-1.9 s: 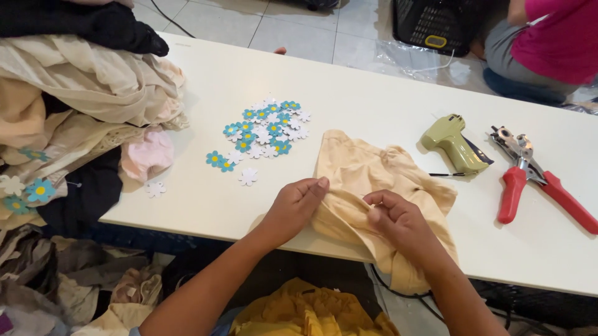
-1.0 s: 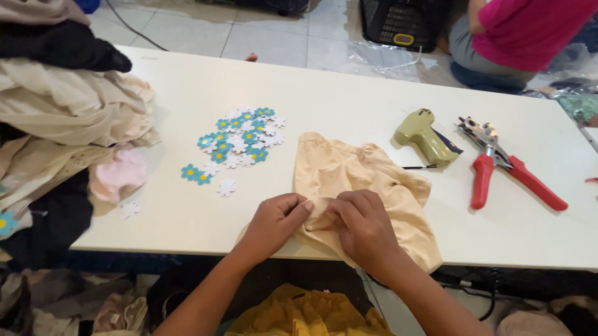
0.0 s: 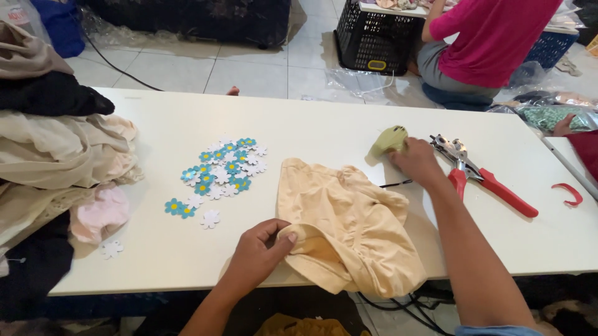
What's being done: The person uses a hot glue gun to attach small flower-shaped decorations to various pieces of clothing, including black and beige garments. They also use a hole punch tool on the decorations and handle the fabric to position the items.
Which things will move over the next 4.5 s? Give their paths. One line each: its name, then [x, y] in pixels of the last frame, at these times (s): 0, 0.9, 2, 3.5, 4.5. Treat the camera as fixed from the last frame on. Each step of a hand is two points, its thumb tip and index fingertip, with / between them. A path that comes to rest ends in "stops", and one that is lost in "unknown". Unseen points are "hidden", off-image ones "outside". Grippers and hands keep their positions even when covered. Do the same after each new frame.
beige shorts: [348, 226] [346, 208] [346, 210] [347, 216] [339, 216]
olive green tagging gun: [392, 142] [358, 259] [340, 263] [340, 276] [346, 269]
left hand: [295, 235]/[296, 239] [300, 216]/[302, 224] [300, 225]/[299, 214] [303, 241]/[294, 222] [290, 248]/[295, 233]
right hand: [392, 153]/[402, 156] [363, 261]/[334, 250] [342, 262]/[320, 238] [339, 283]/[343, 244] [339, 276]/[355, 238]

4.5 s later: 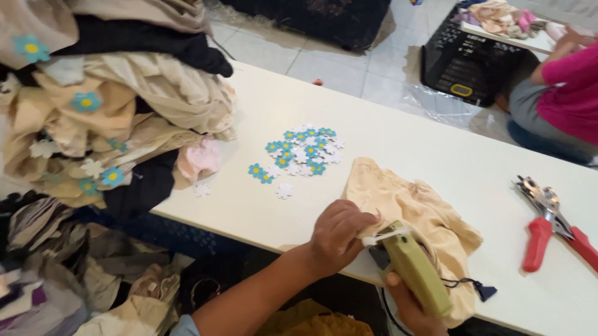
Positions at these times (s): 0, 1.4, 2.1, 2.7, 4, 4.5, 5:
beige shorts: [415, 218] [428, 216] stops
olive green tagging gun: [415, 269] [387, 250] [399, 250] stops
left hand: [367, 231]/[375, 220] [271, 152]/[262, 155] [273, 155]/[273, 129] [273, 148]/[276, 131] [294, 144]/[295, 148] [290, 148]/[298, 150] [291, 156]/[299, 146]
right hand: [394, 278]/[418, 247] [383, 256]/[399, 217] [381, 254]/[402, 228] stops

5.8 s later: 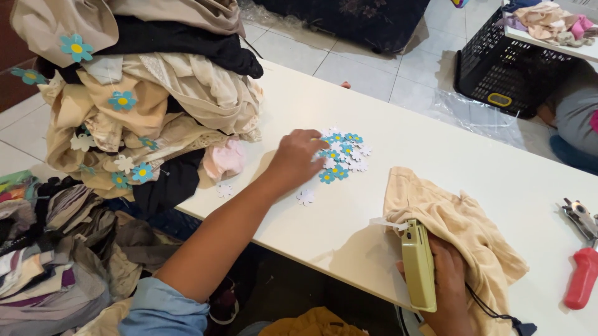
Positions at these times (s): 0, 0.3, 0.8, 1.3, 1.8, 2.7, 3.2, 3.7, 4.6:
beige shorts: [456, 231] [456, 231] [466, 226] [453, 201] [448, 207] [459, 211] stops
olive green tagging gun: [419, 265] [419, 263] [407, 242] [401, 219] [392, 225] [404, 220] stops
red-handled hole punch pliers: hidden hidden hidden hidden outside outside [595, 248] [425, 249] [392, 253]
blue flower cutout: hidden hidden hidden hidden [320, 163] [337, 155] [342, 156] [405, 253] [367, 223]
left hand: [324, 160]/[327, 148] [336, 173]/[338, 164] [332, 172]/[333, 160] [323, 158]/[326, 150] [330, 169]/[329, 164] [332, 160]/[337, 149] [341, 157]/[346, 150] [398, 248]/[400, 244] [361, 220]/[362, 218]
right hand: [401, 266]/[424, 236] [403, 263]/[426, 233] [408, 265]/[421, 218] [421, 236]/[407, 195] [415, 245]/[405, 208] [574, 281]/outside outside/[584, 248] [483, 299]/[412, 235] [391, 293]/[363, 277]

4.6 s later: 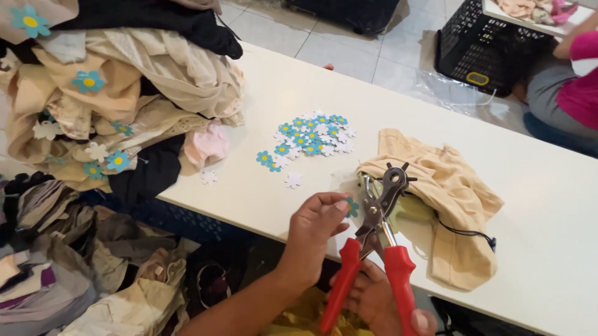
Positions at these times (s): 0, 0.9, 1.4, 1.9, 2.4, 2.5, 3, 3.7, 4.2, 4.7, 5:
red-handled hole punch pliers: [376, 235] [358, 241] [357, 247] stops
blue flower cutout: [350, 207] [326, 185] [323, 191] [324, 193] [326, 195] [326, 196] [324, 196] [328, 192] [324, 187] [327, 196] [330, 198]
left hand: [344, 205]/[345, 203] [318, 185]/[327, 169] [314, 186]/[318, 171] [315, 188]/[321, 175] [317, 191]/[323, 179] [317, 191]/[323, 178] [315, 198]/[325, 178] [324, 187]/[327, 188] [320, 193]/[314, 166] [322, 191]/[330, 186] [325, 194]/[328, 193]
right hand: [376, 274]/[349, 261] [381, 303]/[350, 268] [382, 313]/[350, 273] [392, 312]/[362, 282] [393, 317]/[362, 276] [392, 315]/[360, 274] [388, 316]/[358, 273] [390, 319]/[356, 276] [387, 315]/[356, 276] [389, 318]/[358, 276] [391, 318]/[360, 276]

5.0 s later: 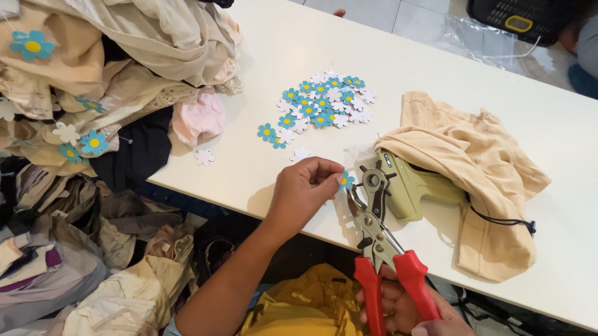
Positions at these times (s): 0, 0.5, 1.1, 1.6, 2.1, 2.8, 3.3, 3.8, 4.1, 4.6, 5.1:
red-handled hole punch pliers: [381, 245] [378, 243] [381, 243] [380, 237] [380, 213] [378, 207] [377, 204] [374, 202] [374, 201] [384, 193] [378, 212]
blue flower cutout: [346, 181] [346, 180] [350, 179] [352, 166] [352, 141] [347, 139] [344, 140] [342, 142] [341, 141] [351, 110] [329, 142]
left hand: [340, 176]/[343, 174] [341, 181]/[342, 172] [341, 174]/[356, 170] [342, 158]/[354, 149] [342, 133]/[359, 122] [340, 132]/[354, 120] [337, 131]/[351, 121] [340, 131]/[350, 124] [338, 130]/[349, 122] [423, 265]/[401, 230] [424, 273]/[402, 245]
right hand: [418, 332]/[380, 275] [413, 327]/[377, 273] [418, 332]/[377, 266] [413, 329]/[377, 256] [413, 308]/[380, 233] [406, 298]/[383, 225] [402, 290]/[383, 222] [394, 284]/[376, 221] [393, 281]/[375, 226] [399, 276]/[386, 220] [397, 297]/[400, 274]

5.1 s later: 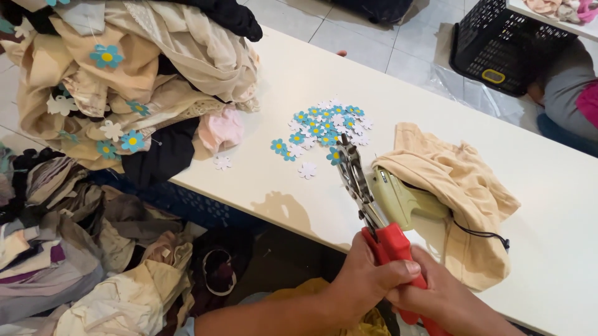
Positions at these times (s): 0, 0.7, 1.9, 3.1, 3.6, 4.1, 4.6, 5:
olive green tagging gun: [402, 198] [402, 198] [402, 198] [402, 198] [402, 198] [402, 198] [392, 193] [388, 183]
red-handled hole punch pliers: [375, 217] [374, 220] [380, 223] hidden hidden outside hidden hidden
blue flower cutout: [335, 156] [337, 166] [342, 166] [340, 157] [342, 157] [345, 155] [346, 153] [344, 140]
left hand: [413, 264]/[395, 245] [423, 264]/[397, 252] [329, 158]/[333, 162] [337, 145]/[335, 161] [340, 149]/[341, 153] [339, 154]/[344, 153] [342, 152]/[344, 152] [341, 140]/[339, 140]
right hand: [389, 292]/[392, 273] [391, 298]/[398, 306] [404, 305]/[390, 299] unknown

